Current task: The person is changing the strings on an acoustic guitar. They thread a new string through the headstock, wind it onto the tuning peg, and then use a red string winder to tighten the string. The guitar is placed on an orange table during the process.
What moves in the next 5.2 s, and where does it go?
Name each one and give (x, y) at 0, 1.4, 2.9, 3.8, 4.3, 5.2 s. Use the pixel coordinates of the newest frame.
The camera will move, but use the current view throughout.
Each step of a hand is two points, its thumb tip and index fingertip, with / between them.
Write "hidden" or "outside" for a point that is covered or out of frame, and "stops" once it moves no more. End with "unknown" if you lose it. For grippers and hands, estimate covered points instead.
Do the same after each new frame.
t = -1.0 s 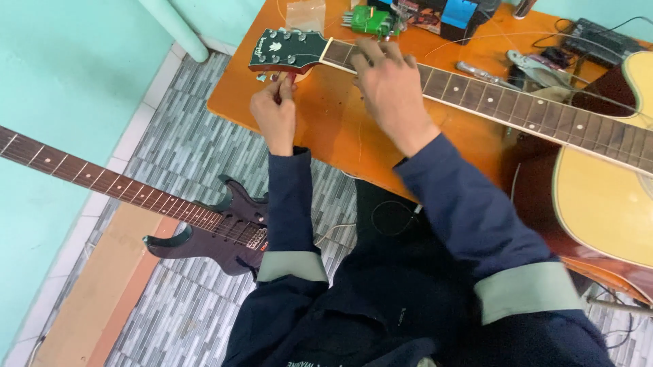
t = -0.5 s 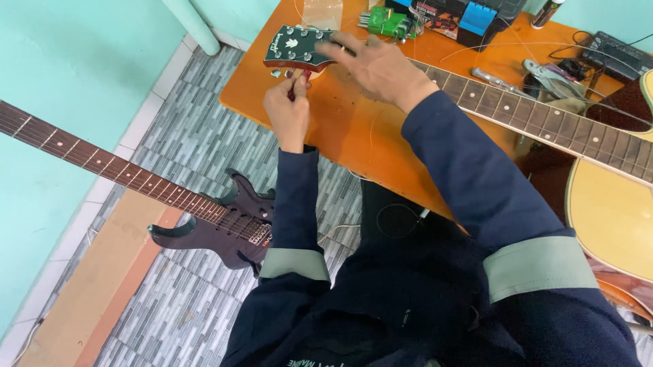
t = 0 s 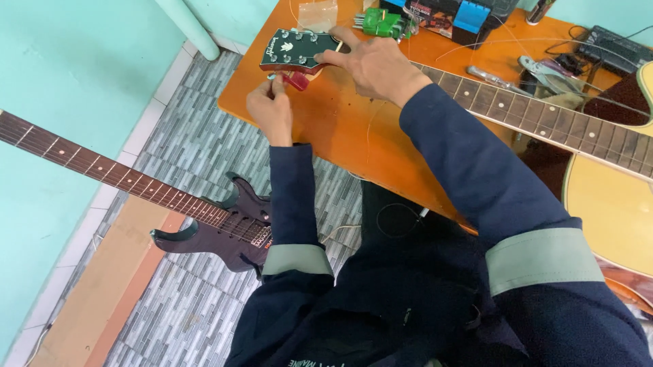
left hand: (280, 78)/(286, 100) (277, 83)/(276, 107) (296, 100)/(296, 118) (298, 104)/(297, 121) (298, 102)/(302, 118) (300, 101)/(298, 121)
right hand: (361, 64)/(321, 57) (357, 64)/(321, 54) (360, 61)/(320, 51) (360, 63)/(320, 48) (611, 211)/outside (388, 72)/(382, 40)

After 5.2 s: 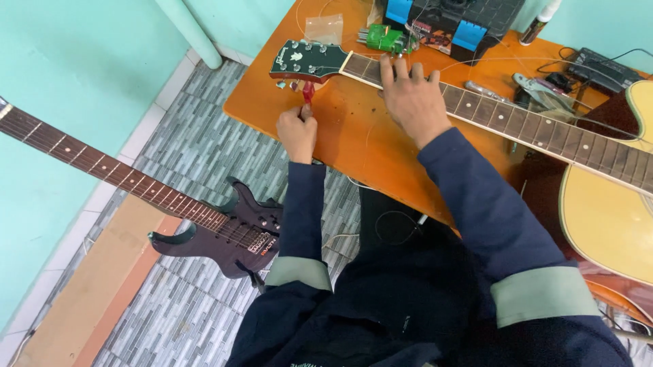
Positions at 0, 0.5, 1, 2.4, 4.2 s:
left hand: (305, 107)/(303, 127) (286, 86)/(288, 108) (311, 93)/(316, 104) (316, 106)/(324, 112) (313, 91)/(324, 97)
right hand: (392, 81)/(388, 52) (390, 82)/(387, 52) (389, 82)/(386, 52) (469, 171)/(522, 136) (543, 174)/(609, 145)

